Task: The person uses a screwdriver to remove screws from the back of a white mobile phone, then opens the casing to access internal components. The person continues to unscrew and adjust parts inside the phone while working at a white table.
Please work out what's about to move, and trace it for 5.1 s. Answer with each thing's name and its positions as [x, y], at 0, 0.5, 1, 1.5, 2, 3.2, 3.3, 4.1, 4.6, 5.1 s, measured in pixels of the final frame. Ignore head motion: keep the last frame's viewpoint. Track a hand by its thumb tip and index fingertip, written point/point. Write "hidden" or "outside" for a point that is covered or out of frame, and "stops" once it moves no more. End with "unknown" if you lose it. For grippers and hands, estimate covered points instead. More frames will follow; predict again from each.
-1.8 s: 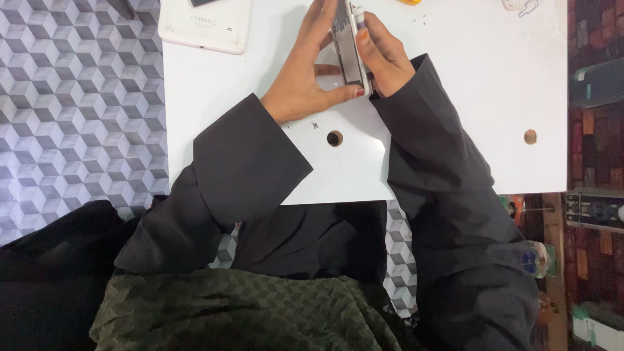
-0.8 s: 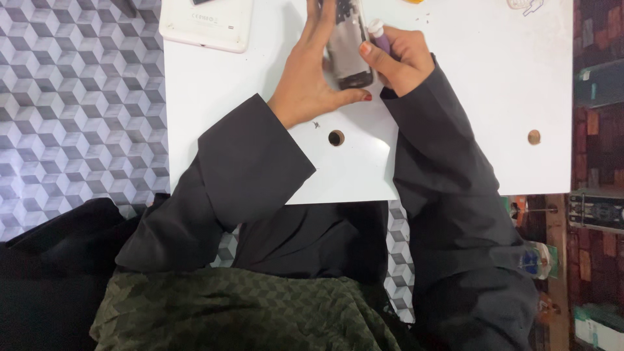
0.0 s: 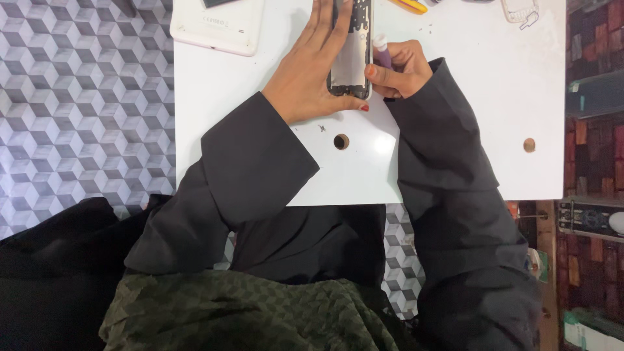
white mobile phone: [350, 47] [352, 35] [345, 32] [341, 29] [347, 36] [365, 52] [366, 50] [365, 43] [345, 48] [341, 49]
purple screwdriver with white cap: [383, 55] [381, 61] [368, 80] [366, 85] [380, 73] [389, 70] [389, 66] [404, 49] [356, 87] [354, 89]
left hand: [364, 108]/outside [362, 67]/outside [354, 59]/outside [347, 56]/outside [339, 40]/outside [336, 41]/[355, 23] [336, 42]/[354, 22] [341, 42]/[333, 27] [317, 33]/[313, 14] [313, 30]/[307, 11]
right hand: [369, 69]/[359, 72] [349, 105]/[355, 50] [350, 63]/[357, 41] [347, 75]/[353, 44] [348, 89]/[356, 42] [362, 57]/[353, 49] [363, 58]/[355, 50] [375, 42]/[396, 43] [351, 68]/[375, 48] [348, 75]/[372, 48]

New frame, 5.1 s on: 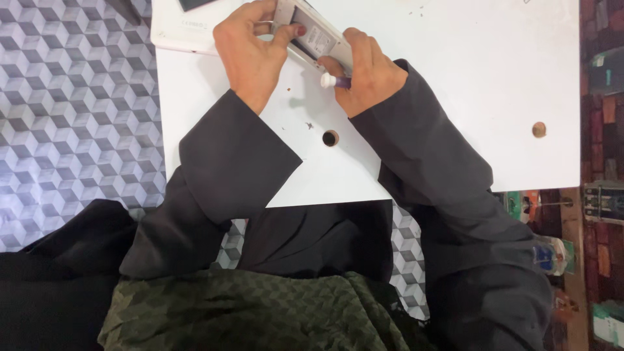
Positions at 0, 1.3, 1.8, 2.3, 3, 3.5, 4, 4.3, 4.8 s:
white mobile phone: [322, 41] [328, 42] [333, 42] [335, 44] [333, 55] [334, 47] [339, 52] stops
purple screwdriver with white cap: [337, 82] [362, 54] [410, 4] [386, 18] [357, 33] [382, 21] [365, 31] [368, 30] [362, 34]
left hand: [293, 24]/[286, 5] [303, 37]/[274, 29] [304, 32]/[275, 20] [311, 41]/[280, 33] [314, 39]/[293, 22] [311, 21]/[289, 7] [311, 36]/[290, 21] [310, 36]/[288, 24] [310, 37]/[288, 27]
right hand: [330, 68]/[351, 38] [334, 53]/[350, 36] outside [378, 22]/outside [346, 44]/[372, 11] [371, 33]/outside [352, 42]/[395, 1] [354, 39]/[387, 5] [353, 43]/[383, 12]

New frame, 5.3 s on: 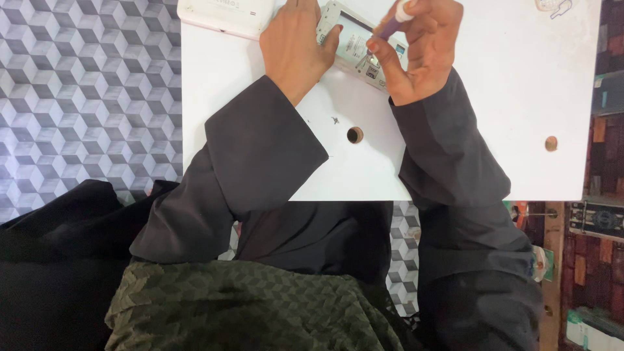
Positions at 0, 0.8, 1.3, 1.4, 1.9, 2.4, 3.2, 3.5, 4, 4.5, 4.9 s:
purple screwdriver with white cap: [387, 29] [382, 32] [391, 28] [389, 28] [389, 30] [391, 25] [393, 24] [396, 25] [402, 18] [406, 18] [437, 5]
left hand: [338, 31]/[314, 23] [348, 31]/[329, 8] [349, 72]/[351, 62] [347, 74]/[351, 64] [349, 74]/[352, 66] [350, 75]/[353, 65] [340, 57]/[353, 63] [336, 54]/[354, 60] [341, 59]/[353, 63] [342, 61]/[354, 66] [346, 70]/[346, 70]
right hand: [373, 37]/[408, 6] [371, 40]/[398, 11] [374, 34]/[407, 1] [388, 34]/outside [377, 40]/outside [381, 35]/outside [384, 36]/[421, 2] [386, 38]/outside [393, 27]/outside [399, 26]/outside [442, 5]/outside

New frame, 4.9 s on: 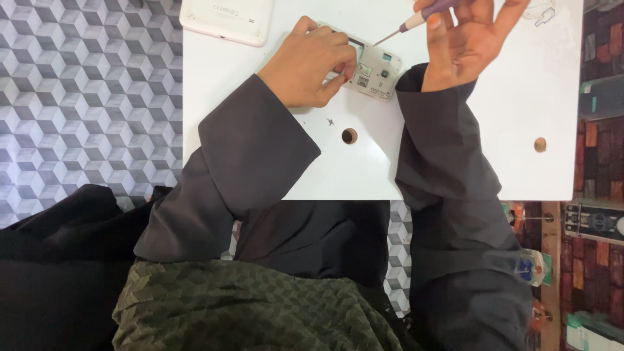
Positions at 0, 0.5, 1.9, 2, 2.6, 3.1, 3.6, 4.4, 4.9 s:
white mobile phone: [351, 60] [348, 62] [347, 62] [346, 62] [340, 65] [344, 45] [359, 30] outside [315, 9]
purple screwdriver with white cap: [425, 15] [417, 17] [393, 25] [378, 38] [362, 44] [381, 38] [401, 32] [399, 13] [402, 10]
left hand: [340, 77]/[341, 77] [346, 85]/[344, 78] [342, 36]/[341, 33] [340, 39]/[338, 36] [314, 50]/[336, 35] [313, 34]/[335, 13] [336, 31]/[345, 19] outside outside
right hand: [430, 15]/outside [424, 12]/outside [392, 57]/[378, 62] [376, 72]/[364, 70] [357, 82]/[351, 73] [375, 31]/outside [377, 43]/[377, 27] [379, 32]/[370, 19] [373, 42]/[371, 31]

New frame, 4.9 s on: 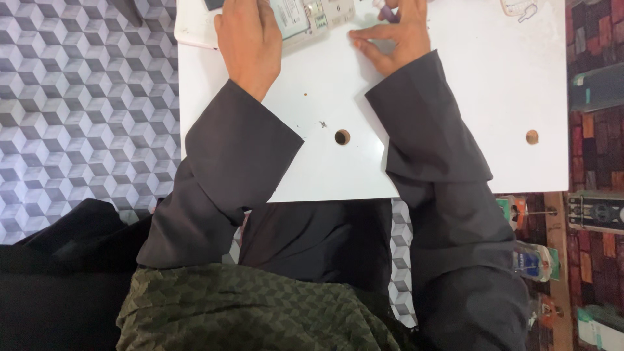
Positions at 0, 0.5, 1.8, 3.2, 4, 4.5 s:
white mobile phone: [300, 16] [305, 45] [324, 57] [326, 52] [318, 56] [323, 58]
purple screwdriver with white cap: [386, 12] [413, 5] hidden hidden [387, 19] [386, 20]
left hand: [261, 4]/outside [285, 31]/[291, 17] [330, 60]/[334, 51] [327, 67]/[343, 25] [340, 82]/[328, 28] [304, 58]/[331, 30]
right hand: [360, 44]/[357, 34] [389, 29]/[382, 14] [400, 17]/outside [443, 2]/outside [392, 7]/outside [386, 6]/outside

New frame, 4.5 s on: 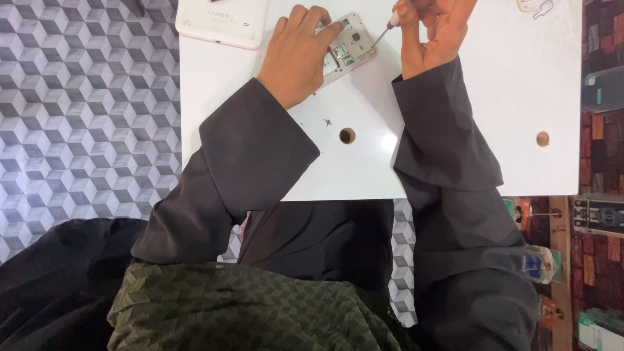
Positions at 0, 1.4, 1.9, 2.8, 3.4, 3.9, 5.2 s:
white mobile phone: [331, 54] [327, 53] [325, 50] [309, 55] [309, 55] [309, 55] [328, 87]
purple screwdriver with white cap: [398, 16] [397, 14] [405, 16] [397, 15] [388, 24] [383, 21] [408, 21]
left hand: [312, 53]/[341, 25] [348, 68]/[341, 26] [350, 79]/[344, 28] [386, 41]/[399, 16] [391, 51]/[377, 18] [377, 47]/[389, 23] [358, 114]/[366, 83]
right hand: [399, 1]/outside [387, 16]/outside [389, 20]/[415, 1] [394, 29]/outside [402, 40]/outside [397, 43]/outside [416, 4]/outside

